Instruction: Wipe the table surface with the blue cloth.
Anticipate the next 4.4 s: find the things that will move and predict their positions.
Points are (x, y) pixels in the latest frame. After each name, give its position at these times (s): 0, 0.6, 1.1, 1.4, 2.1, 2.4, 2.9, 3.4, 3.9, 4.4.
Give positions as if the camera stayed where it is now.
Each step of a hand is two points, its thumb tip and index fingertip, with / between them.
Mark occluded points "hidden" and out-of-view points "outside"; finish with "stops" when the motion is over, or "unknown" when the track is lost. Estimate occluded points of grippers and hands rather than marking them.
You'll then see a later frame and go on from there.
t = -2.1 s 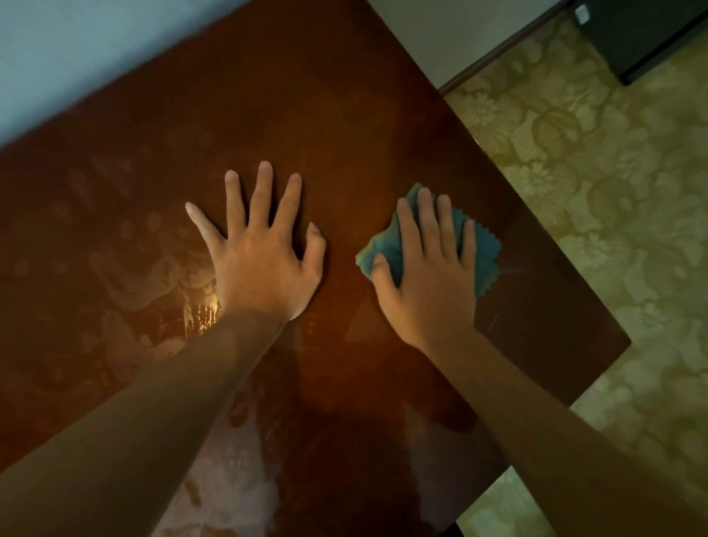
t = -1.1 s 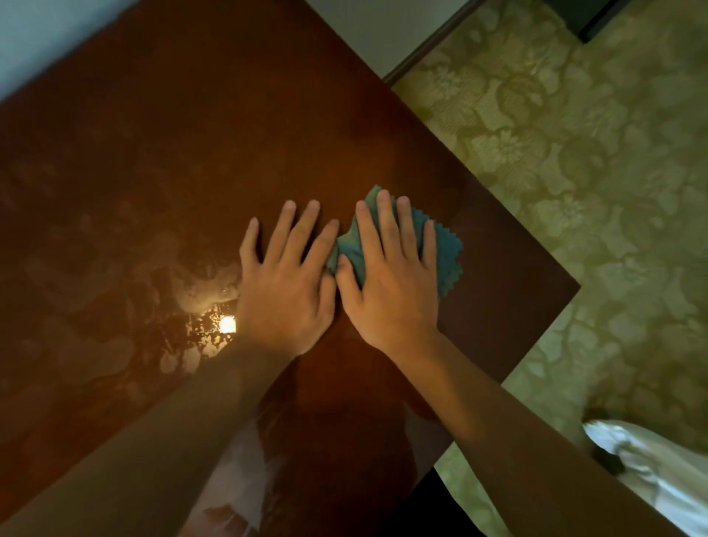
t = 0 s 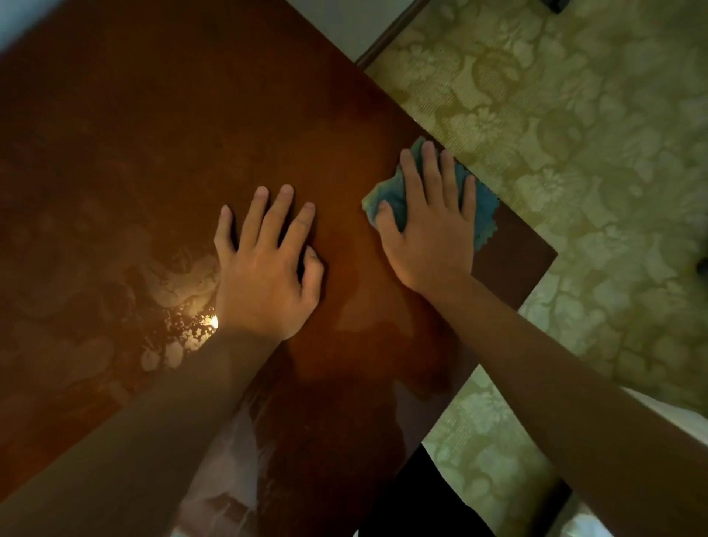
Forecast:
blue cloth: (430, 199) (462, 212) (485, 226) (471, 286) (503, 265) (510, 258) (487, 253) (396, 322) (306, 417) outside
left hand: (308, 243)/(301, 200) (312, 245)/(304, 199) (312, 245)/(302, 201) (311, 244)/(301, 201) (311, 244)/(301, 201) (312, 245)/(302, 201) (310, 244)/(302, 201) (307, 274)/(299, 234) (208, 463)/(200, 423) outside
right hand: (386, 201)/(412, 150) (420, 204)/(450, 160) (445, 220)/(472, 174) (427, 286)/(451, 238) (472, 269)/(494, 222) (481, 255)/(505, 211) (441, 257)/(462, 205) (352, 353)/(357, 279) (281, 465)/(246, 400) outside

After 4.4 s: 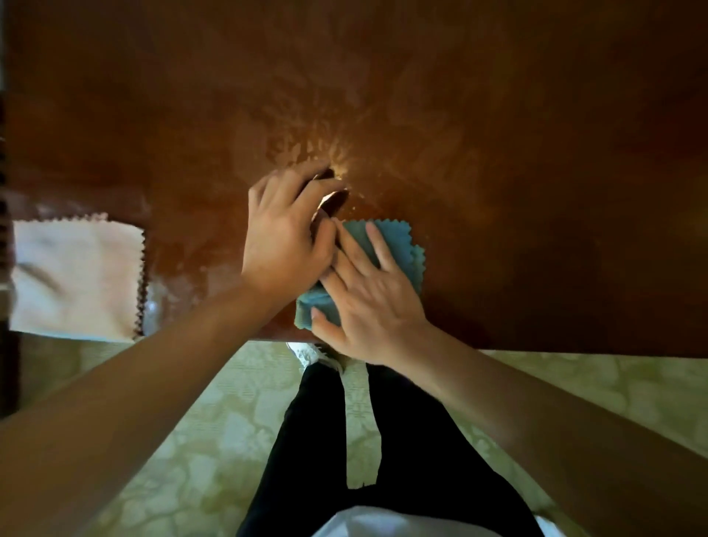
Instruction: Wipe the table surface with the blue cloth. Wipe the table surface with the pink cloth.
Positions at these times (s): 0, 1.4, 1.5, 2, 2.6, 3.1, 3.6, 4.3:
blue cloth: (361, 275) (194, 137) (164, 135) (80, 143) (49, 155) (49, 155) (68, 157) (71, 157)
pink cloth: (77, 278) (151, 279) (154, 278) (157, 278) (175, 275) (269, 240) (268, 223) (263, 236)
left hand: (318, 215)/(335, 185) (111, 239)/(84, 191) (112, 236)/(74, 184) (82, 273)/(35, 218) (149, 282)/(114, 232) (257, 257)/(221, 199) (107, 118)/(95, 75) (108, 104)/(89, 59)
right hand: (316, 304)/(318, 241) (146, 151)/(162, 84) (115, 151)/(130, 84) (28, 166)/(28, 99) (77, 186)/(73, 160) (198, 213)/(191, 190) (178, 225)/(179, 172) (164, 230)/(170, 175)

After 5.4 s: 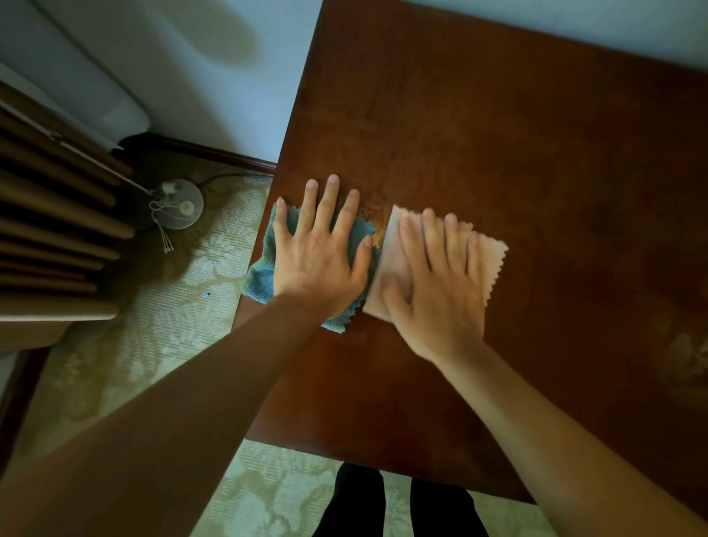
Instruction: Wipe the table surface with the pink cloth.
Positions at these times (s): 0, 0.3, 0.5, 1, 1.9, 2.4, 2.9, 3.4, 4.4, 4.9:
pink cloth: (434, 271) (441, 253) (448, 181) (435, 150) (382, 113) (381, 99) (351, 166) (344, 87) (377, 36) (389, 103)
left hand: (366, 234)/(348, 189) (364, 235)/(347, 191) (364, 234)/(347, 192) (362, 231)/(339, 186) (313, 204)/(270, 180) (313, 204)/(271, 181) (312, 210)/(270, 183) (311, 206)/(270, 183) (349, 157)/(316, 132) (352, 161)/(317, 134)
right hand: (393, 270)/(415, 219) (399, 253)/(411, 203) (411, 184)/(424, 138) (396, 153)/(405, 106) (340, 113)/(355, 72) (338, 99)/(347, 58) (307, 179)/(314, 129) (302, 86)/(314, 43) (344, 37)/outside (351, 113)/(350, 70)

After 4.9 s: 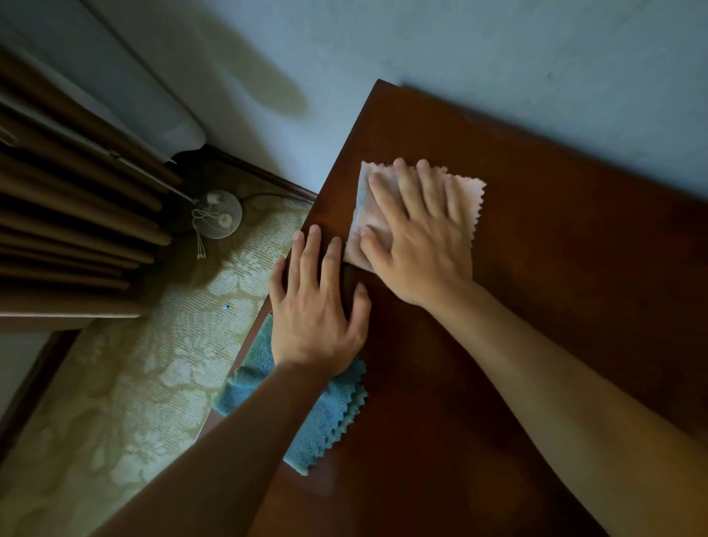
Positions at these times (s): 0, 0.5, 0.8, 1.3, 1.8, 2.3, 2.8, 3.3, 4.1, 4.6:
pink cloth: (414, 221) (436, 245) (459, 187) (453, 235) (460, 249) (469, 218) (467, 282) (456, 356) (437, 418) (394, 485)
left hand: (358, 283)/(330, 240) (360, 284)/(329, 239) (360, 282)/(329, 239) (358, 282)/(329, 238) (359, 282)/(328, 239) (360, 282)/(330, 237) (363, 283)/(329, 237) (362, 284)/(330, 236) (358, 297)/(348, 257) (351, 391)/(360, 335)
right hand: (369, 229)/(380, 176) (392, 251)/(412, 197) (419, 187)/(436, 139) (409, 237)/(427, 184) (417, 250)/(442, 198) (427, 217)/(450, 167) (419, 281)/(438, 229) (409, 353)/(431, 299) (392, 412)/(415, 354) (347, 469)/(383, 412)

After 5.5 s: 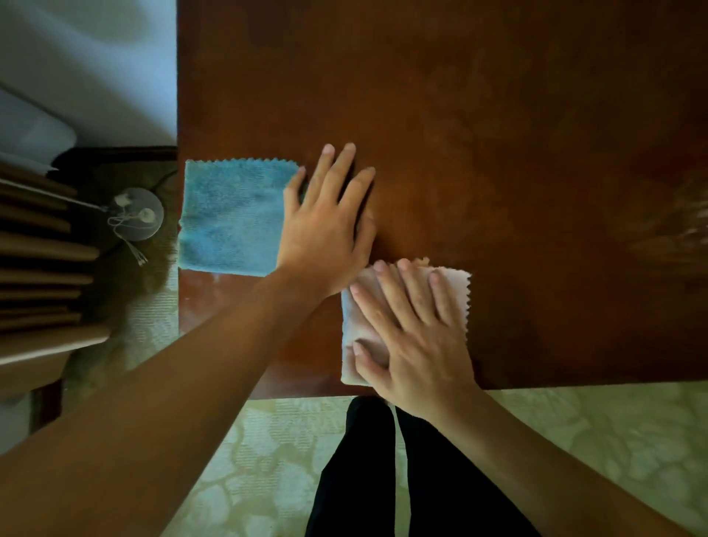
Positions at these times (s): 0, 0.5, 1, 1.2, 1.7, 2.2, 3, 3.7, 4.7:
pink cloth: (406, 326) (466, 253) (467, 271) (463, 233) (466, 211) (471, 239) (477, 131) (461, 72) (462, 85)
left hand: (365, 210)/(362, 168) (380, 205)/(369, 166) (381, 204)/(369, 164) (380, 204)/(368, 165) (378, 204)/(368, 166) (394, 173)/(376, 144) (394, 107)/(376, 69) stops
right hand: (360, 336)/(364, 277) (420, 262)/(436, 204) (419, 278)/(432, 221) (420, 237)/(434, 183) (423, 216)/(435, 163) (426, 244)/(436, 190) (436, 140)/(442, 88) (419, 83)/(420, 33) (416, 104)/(416, 47)

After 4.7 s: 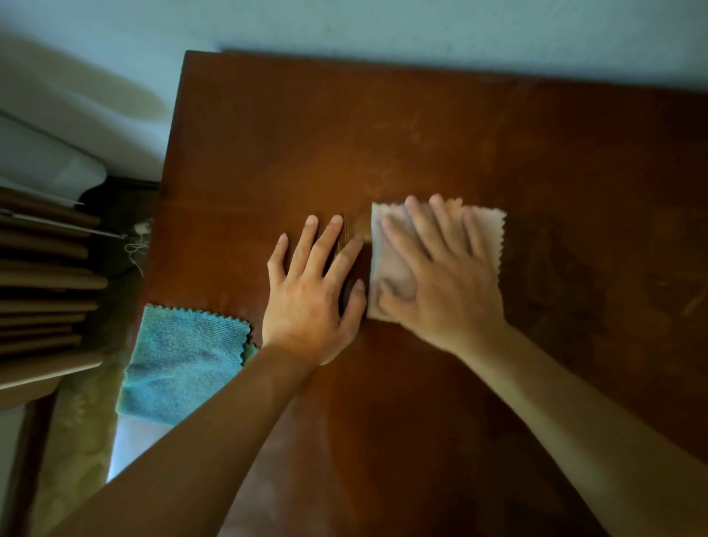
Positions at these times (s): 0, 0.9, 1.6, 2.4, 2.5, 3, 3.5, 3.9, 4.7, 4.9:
pink cloth: (437, 264) (428, 165) (493, 203) (514, 211) (528, 168) (516, 252) (503, 331) (493, 344) (467, 451) (484, 393)
left hand: (357, 280)/(354, 236) (361, 279)/(355, 236) (427, 271)/(411, 226) (427, 272)/(412, 226) (427, 273)/(412, 228) (425, 267)/(412, 225) (426, 271)/(413, 225) (428, 274)/(415, 227) (397, 380)/(402, 341) (401, 381)/(405, 340)
right hand: (386, 274)/(396, 215) (388, 175)/(389, 126) (447, 211)/(457, 159) (465, 218)/(474, 164) (478, 176)/(486, 124) (463, 262)/(471, 206) (451, 336)/(464, 280) (444, 346)/(461, 288) (411, 446)/(433, 387) (432, 393)/(449, 335)

